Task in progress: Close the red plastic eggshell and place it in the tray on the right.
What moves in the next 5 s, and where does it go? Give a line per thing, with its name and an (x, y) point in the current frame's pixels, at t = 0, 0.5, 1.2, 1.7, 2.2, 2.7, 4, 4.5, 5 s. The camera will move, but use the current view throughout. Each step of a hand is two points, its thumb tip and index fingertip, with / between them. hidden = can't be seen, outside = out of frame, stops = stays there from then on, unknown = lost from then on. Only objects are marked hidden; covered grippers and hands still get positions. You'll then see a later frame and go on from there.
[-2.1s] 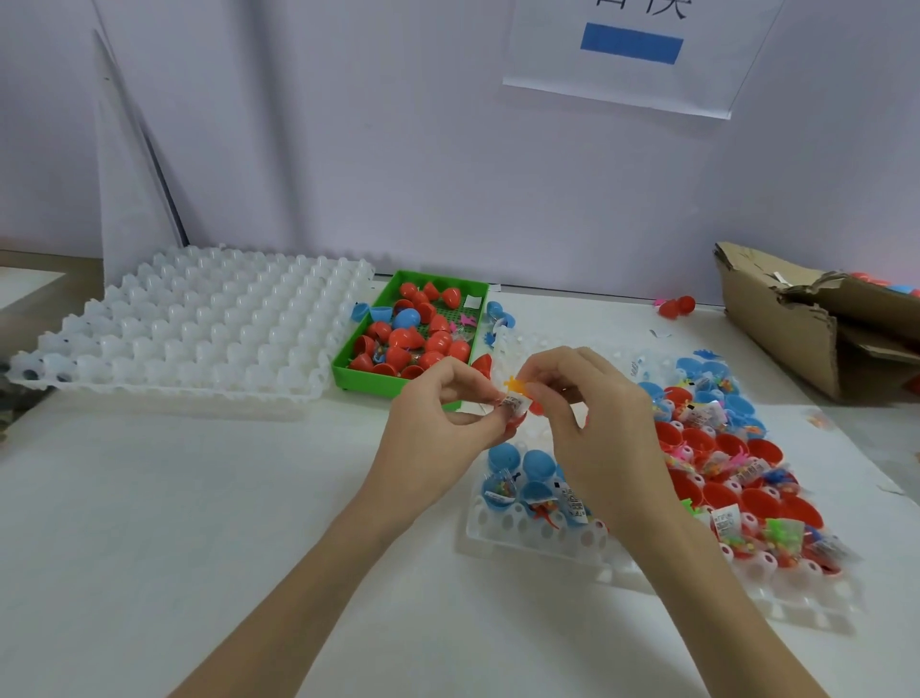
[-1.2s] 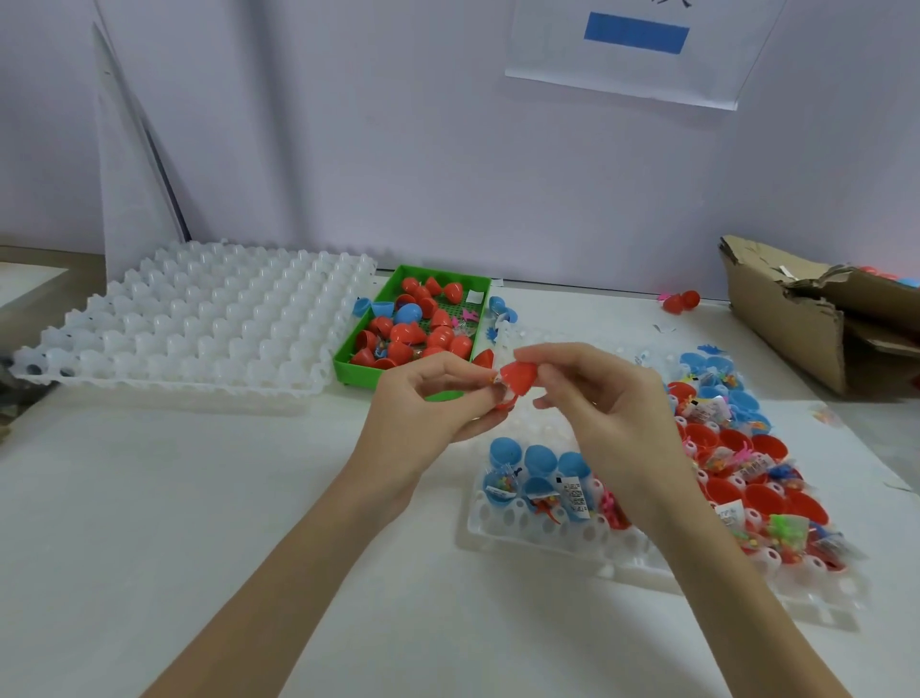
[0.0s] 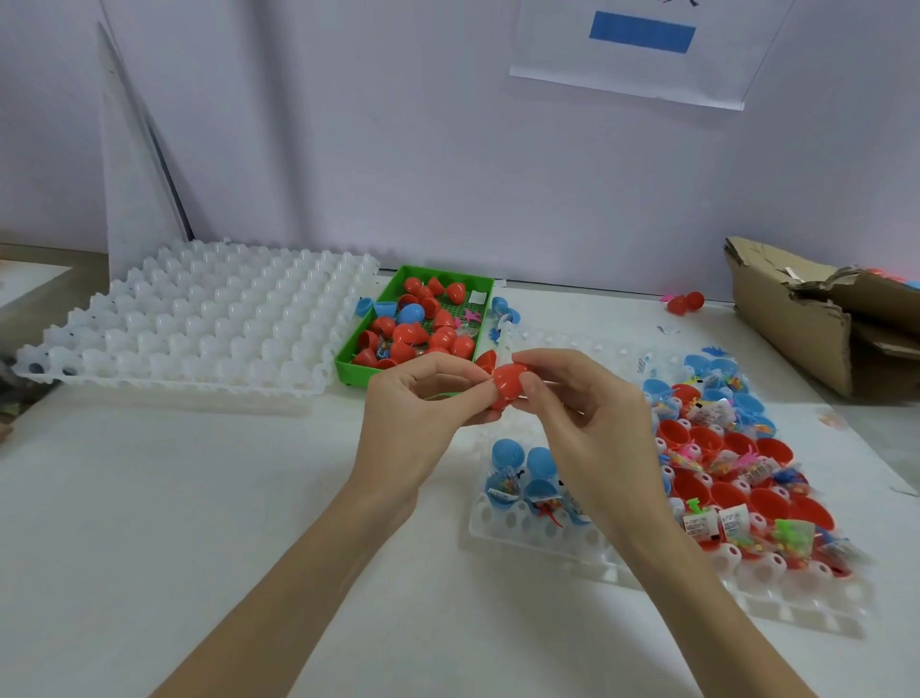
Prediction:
red plastic eggshell: (507, 383) (516, 384) (521, 368) (520, 362) (524, 371) (532, 377) (530, 372) (519, 359) (532, 368)
left hand: (500, 385)/(491, 379) (499, 385)/(503, 367) (514, 387)/(507, 347) (521, 380)/(504, 341) (507, 394)/(504, 346) (502, 389)/(513, 349) (515, 398)/(512, 364) (502, 356)/(531, 339) (508, 370)/(538, 354)
right hand: (522, 377)/(514, 354) (537, 375)/(526, 357) (539, 368)/(534, 346) (542, 364)/(530, 336) (497, 384)/(504, 354) (513, 388)/(497, 371) (514, 379)/(519, 343) (511, 382)/(519, 306) (515, 382)/(511, 337)

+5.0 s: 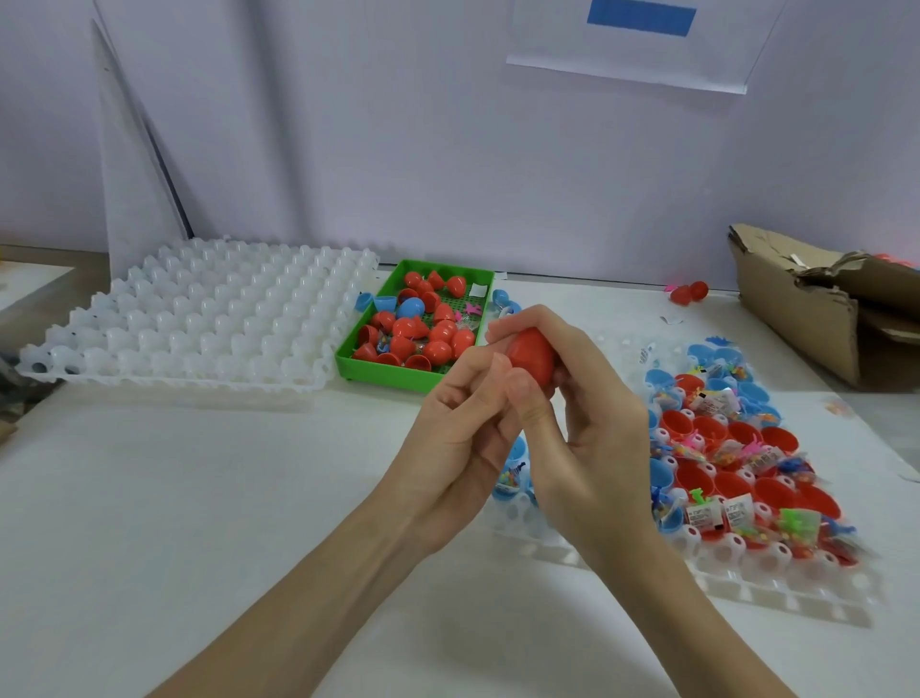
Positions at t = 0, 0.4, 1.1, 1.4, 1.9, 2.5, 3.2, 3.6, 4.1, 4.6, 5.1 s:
red plastic eggshell: (530, 358) (533, 354) (512, 338) (511, 340) (519, 339) (513, 348) (507, 350) (503, 355) (511, 360) (516, 365) (517, 369)
left hand: (507, 362)/(537, 345) (530, 354)/(547, 332) (504, 336)/(496, 306) (507, 347)/(498, 306) (509, 344)/(501, 308) (512, 355)/(502, 318) (520, 370)/(532, 318) (511, 374)/(515, 330) (518, 374)/(520, 331) (527, 387)/(514, 326) (522, 392)/(514, 328)
right hand: (514, 373)/(509, 328) (507, 364)/(529, 297) (525, 360)/(534, 330) (524, 368)/(535, 332) (531, 364)/(543, 329) (527, 367)/(536, 330) (527, 351)/(485, 342) (515, 357)/(470, 353) (522, 364)/(468, 358) (524, 362)/(486, 355) (538, 357)/(487, 362)

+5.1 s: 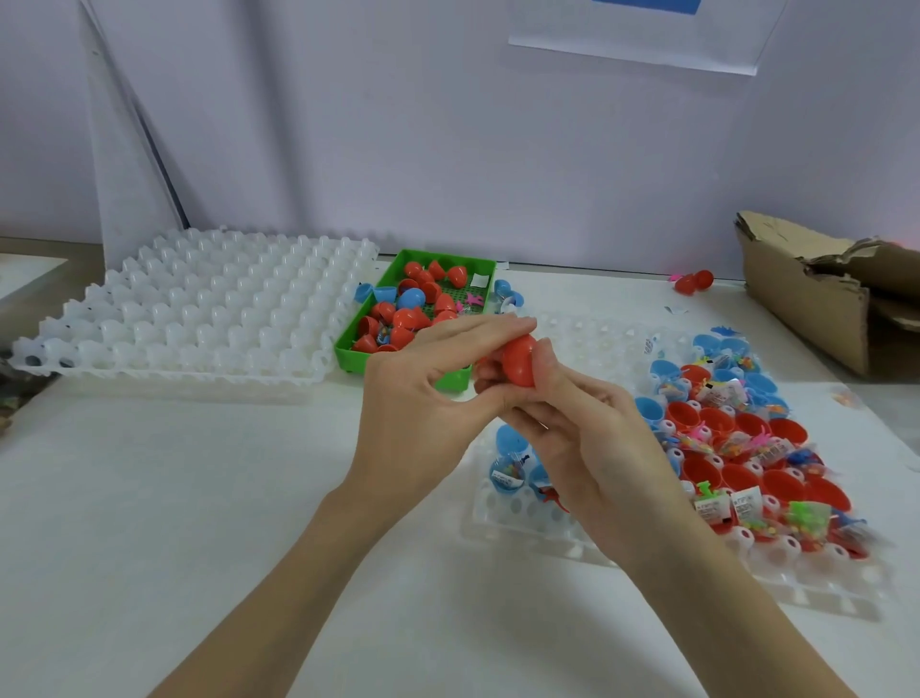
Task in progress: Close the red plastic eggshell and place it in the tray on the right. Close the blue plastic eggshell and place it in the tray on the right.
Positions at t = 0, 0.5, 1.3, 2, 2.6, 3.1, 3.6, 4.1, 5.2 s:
red plastic eggshell: (520, 360) (514, 364) (520, 365) (529, 346) (526, 350) (534, 344) (534, 338) (524, 361) outside
left hand: (526, 384)/(518, 318) (526, 379)/(506, 328) (517, 379)/(522, 306) (537, 366)/(524, 303) (540, 366)/(537, 321) (547, 359)/(545, 313) (499, 339)/(532, 306) (505, 343)/(525, 350) (440, 308)/(484, 345)
right hand: (543, 347)/(489, 353) (535, 344)/(476, 372) (542, 350)/(486, 362) (546, 335)/(480, 335) (547, 336)/(467, 348) (551, 331)/(469, 346) (532, 352)/(512, 339) (503, 373)/(524, 315) (699, 297)/(688, 303)

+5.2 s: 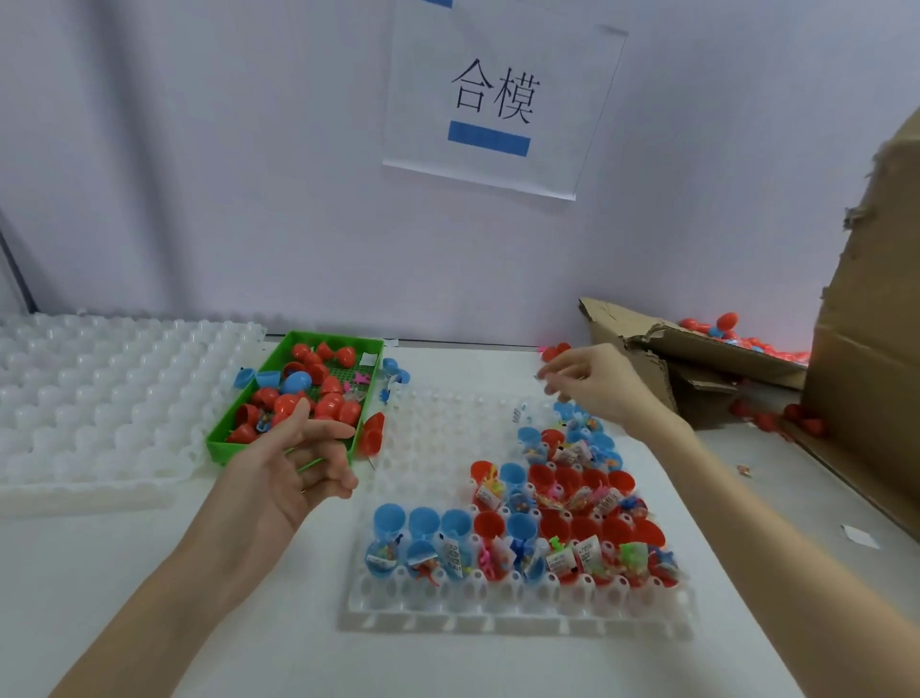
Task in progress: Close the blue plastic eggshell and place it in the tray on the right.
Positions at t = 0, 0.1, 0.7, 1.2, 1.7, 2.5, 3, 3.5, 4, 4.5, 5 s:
blue plastic eggshell: (532, 443) (532, 443) (510, 425) (389, 457) (370, 461) (384, 435) (376, 445) (374, 442) (384, 425) (383, 416) (391, 423)
left hand: (311, 401)/(355, 433) (315, 402)/(356, 436) (373, 441)/(378, 438) (387, 463)/(386, 452) (378, 456)/(367, 452) (378, 443)/(377, 417) (370, 448)/(372, 431) (364, 450)/(362, 427) (374, 442)/(374, 406) (374, 434)/(366, 398) (375, 435)/(374, 415)
right hand: (547, 372)/(540, 377) (533, 407)/(530, 408) (506, 402)/(507, 403) (404, 415)/(404, 430) (380, 447)/(379, 426) (398, 429)/(399, 408) (379, 439)/(383, 418) (375, 443)/(379, 418) (398, 428)/(397, 405) (401, 421)/(399, 397) (364, 455)/(393, 404)

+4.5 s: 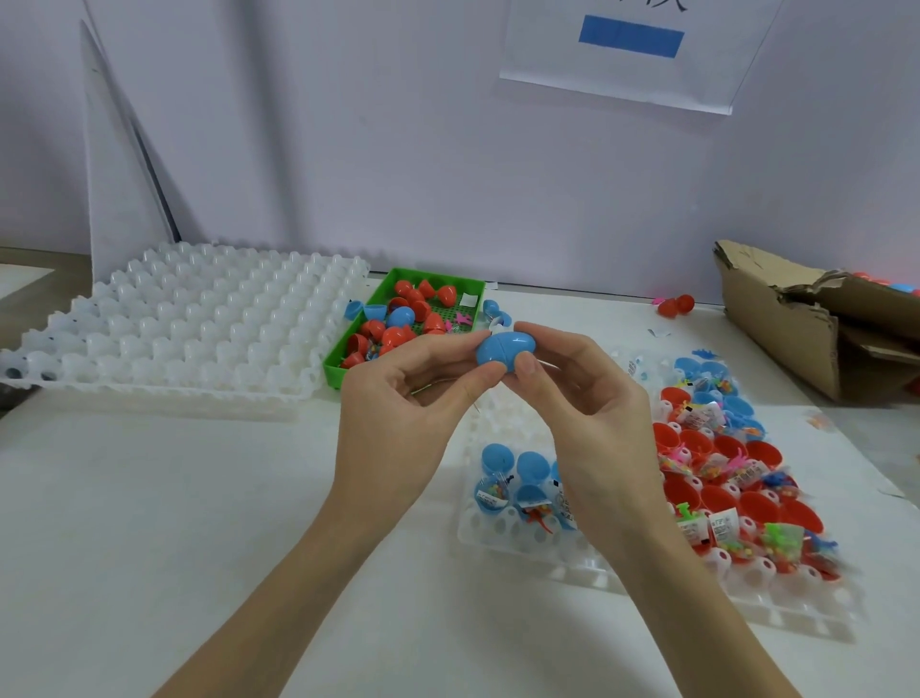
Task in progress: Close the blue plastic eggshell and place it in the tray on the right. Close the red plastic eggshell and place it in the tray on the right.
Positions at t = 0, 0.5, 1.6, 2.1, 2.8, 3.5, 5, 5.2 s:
blue plastic eggshell: (505, 350) (510, 359) (498, 368) (669, 335) outside hidden hidden hidden
red plastic eggshell: (603, 437) (603, 437) (603, 437) (603, 437) (603, 434) (514, 390) (493, 382) (494, 381)
left hand: (495, 368)/(488, 329) (499, 368)/(495, 349) (486, 353)/(470, 355) (423, 330)/(448, 374) (442, 348)/(461, 393) (506, 401)/(494, 390) (477, 382)/(472, 377) (476, 380)/(476, 357)
right hand: (526, 357)/(523, 331) (481, 390)/(515, 339) (482, 387)/(495, 337) (710, 275)/(697, 276) (591, 406)/(593, 405) (524, 370)/(524, 379) (496, 370)/(497, 360) (501, 365)/(503, 356)

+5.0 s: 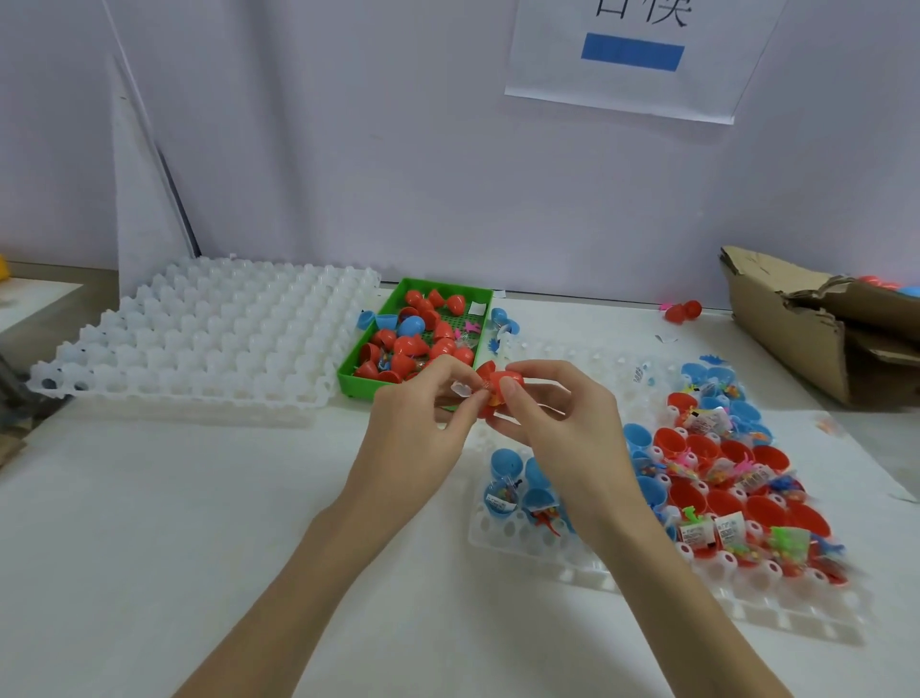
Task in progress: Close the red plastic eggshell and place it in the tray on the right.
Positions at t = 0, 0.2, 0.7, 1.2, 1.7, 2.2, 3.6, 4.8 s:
red plastic eggshell: (500, 390) (501, 389) (504, 388) (492, 388) (510, 378) (492, 380) (490, 377) (491, 367)
left hand: (485, 390)/(481, 384) (485, 388)/(484, 365) (480, 390)/(484, 382) (483, 396)/(482, 382) (487, 388)/(494, 375) (481, 383)/(482, 368) (475, 389)/(477, 375) (470, 374)/(475, 346)
right hand: (504, 378)/(505, 368) (508, 373)/(510, 364) (505, 374)/(510, 364) (487, 386)/(492, 366) (520, 368)/(513, 353) (504, 373)/(504, 355) (489, 382)/(491, 361) (492, 377)/(495, 351)

